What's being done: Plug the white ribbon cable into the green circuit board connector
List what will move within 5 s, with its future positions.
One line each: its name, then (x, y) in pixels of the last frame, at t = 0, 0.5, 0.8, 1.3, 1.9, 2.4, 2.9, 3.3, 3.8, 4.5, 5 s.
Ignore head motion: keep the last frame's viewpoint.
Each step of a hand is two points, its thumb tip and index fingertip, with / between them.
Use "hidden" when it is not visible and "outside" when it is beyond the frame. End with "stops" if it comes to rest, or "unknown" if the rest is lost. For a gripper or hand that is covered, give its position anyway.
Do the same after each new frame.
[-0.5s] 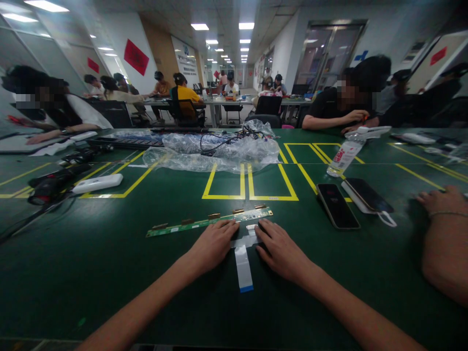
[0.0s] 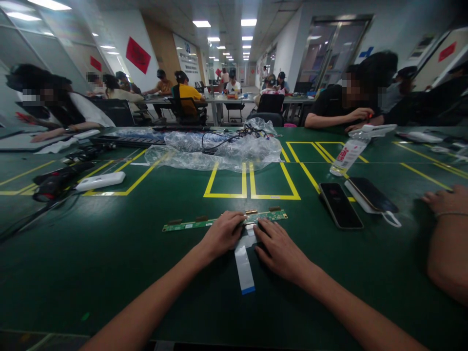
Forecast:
white ribbon cable: (244, 256) (242, 256) (242, 256) (238, 256) (240, 255) (223, 264) (170, 258) (135, 254) (237, 260) (246, 258) (246, 258)
long green circuit board: (225, 220) (223, 221) (223, 220) (221, 223) (221, 222) (197, 233) (132, 246) (82, 256) stops
left hand: (241, 228)/(248, 221) (242, 227)/(245, 226) (243, 230)/(246, 227) (243, 227)/(243, 228) (243, 226)/(245, 226) (225, 243)/(228, 228) unknown

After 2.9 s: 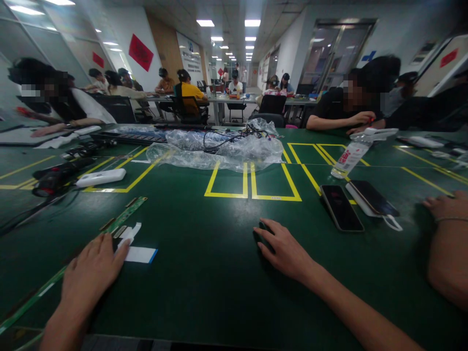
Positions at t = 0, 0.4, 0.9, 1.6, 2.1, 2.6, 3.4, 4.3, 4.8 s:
white ribbon cable: (171, 257) (136, 251) (238, 260) (248, 259) (248, 259) (247, 255) (250, 257) (251, 261) (249, 263)
long green circuit board: (135, 243) (84, 252) (84, 252) (84, 252) (84, 252) (84, 252) (94, 248) (215, 230) (216, 228)

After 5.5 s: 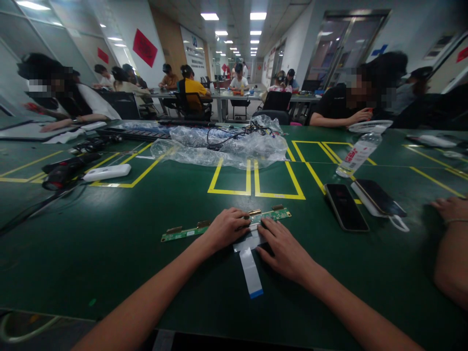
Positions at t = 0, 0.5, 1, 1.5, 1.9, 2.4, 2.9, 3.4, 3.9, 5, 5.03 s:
white ribbon cable: (248, 260) (247, 260) (246, 260) (247, 259) (247, 259) (245, 263) (183, 244) (159, 238) (177, 246) (246, 254) (246, 254)
long green circuit board: (227, 224) (224, 225) (223, 225) (224, 225) (224, 226) (224, 225) (137, 246) (96, 259) (106, 248) stops
left hand: (249, 229)/(252, 225) (249, 230)/(251, 230) (247, 229)/(250, 229) (249, 229)/(251, 229) (249, 229)/(251, 229) (250, 237)/(257, 226) (177, 230)/(177, 218) (149, 228)/(141, 217) (174, 233)/(174, 217) (250, 235)/(258, 223) (250, 235)/(257, 222)
right hand: (258, 249)/(256, 226) (259, 249)/(255, 226) (260, 245)/(256, 226) (261, 246)/(256, 226) (261, 243)/(255, 226) (263, 241)/(256, 224) (265, 240)/(257, 224) (262, 244)/(254, 228) (266, 244)/(259, 229) (262, 246)/(258, 225) (262, 246)/(259, 225)

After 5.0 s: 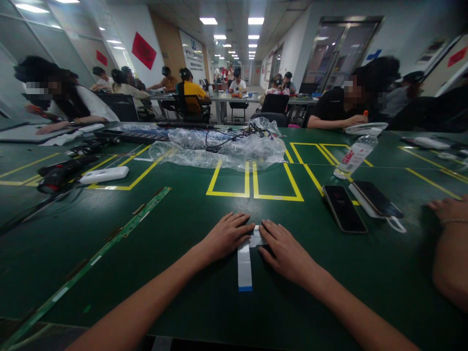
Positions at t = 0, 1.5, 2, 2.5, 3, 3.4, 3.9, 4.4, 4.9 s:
long green circuit board: (104, 252) (219, 223) (226, 223) (225, 224) stops
left hand: (248, 238)/(256, 225) (242, 238)/(246, 221) (246, 232)/(251, 226) (248, 229)/(250, 229) (249, 229)/(249, 230) (248, 229)/(249, 229) (247, 229)/(249, 229) (247, 229)/(249, 229) (238, 228)/(245, 224)
right hand: (260, 249)/(257, 227) (258, 253)/(256, 226) (255, 255)/(254, 226) (254, 253)/(253, 227) (255, 251)/(253, 226) (259, 247)/(254, 227) (263, 242)/(256, 229) (261, 244)/(257, 229) (266, 237)/(259, 231)

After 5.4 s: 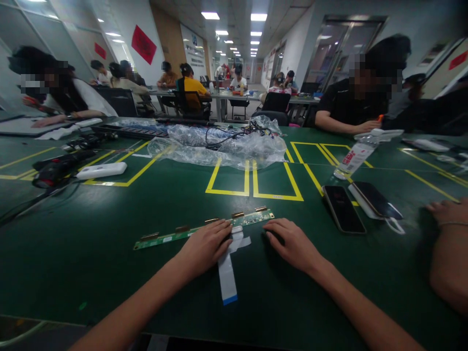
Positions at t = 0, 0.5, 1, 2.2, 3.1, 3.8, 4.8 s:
white ribbon cable: (226, 266) (139, 253) (140, 253) (238, 257) (240, 255) (239, 261) (233, 256)
long green circuit board: (205, 229) (100, 243) (88, 245) (91, 244) (95, 249) (227, 218) (230, 218)
left hand: (231, 242)/(235, 227) (139, 234)/(138, 222) (138, 235)/(127, 222) (245, 234)/(249, 220) (147, 230)/(132, 222) (243, 236)/(250, 219) (245, 226)/(248, 226)
right hand: (268, 235)/(261, 228) (264, 237)/(257, 230) (264, 238)/(256, 231) (259, 245)/(255, 223) (260, 251)/(258, 225) (259, 254)/(254, 227) (256, 255)/(253, 227)

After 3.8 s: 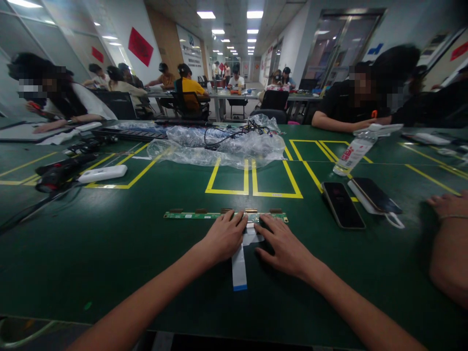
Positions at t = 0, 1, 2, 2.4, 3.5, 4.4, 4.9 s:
white ribbon cable: (239, 258) (234, 254) (235, 255) (235, 254) (212, 264) (156, 242) (245, 255)
long green circuit board: (226, 216) (229, 217) (226, 218) (227, 219) (191, 228) (93, 242) (93, 242)
left hand: (242, 234)/(250, 217) (245, 225)/(248, 225) (244, 226)/(247, 225) (243, 225)/(247, 224) (220, 243)/(224, 225) (157, 228)/(153, 217) (252, 237)/(253, 221)
right hand: (258, 251)/(254, 225) (255, 252)/(252, 225) (258, 247)/(253, 226) (258, 248)/(252, 226) (263, 245)/(254, 224) stops

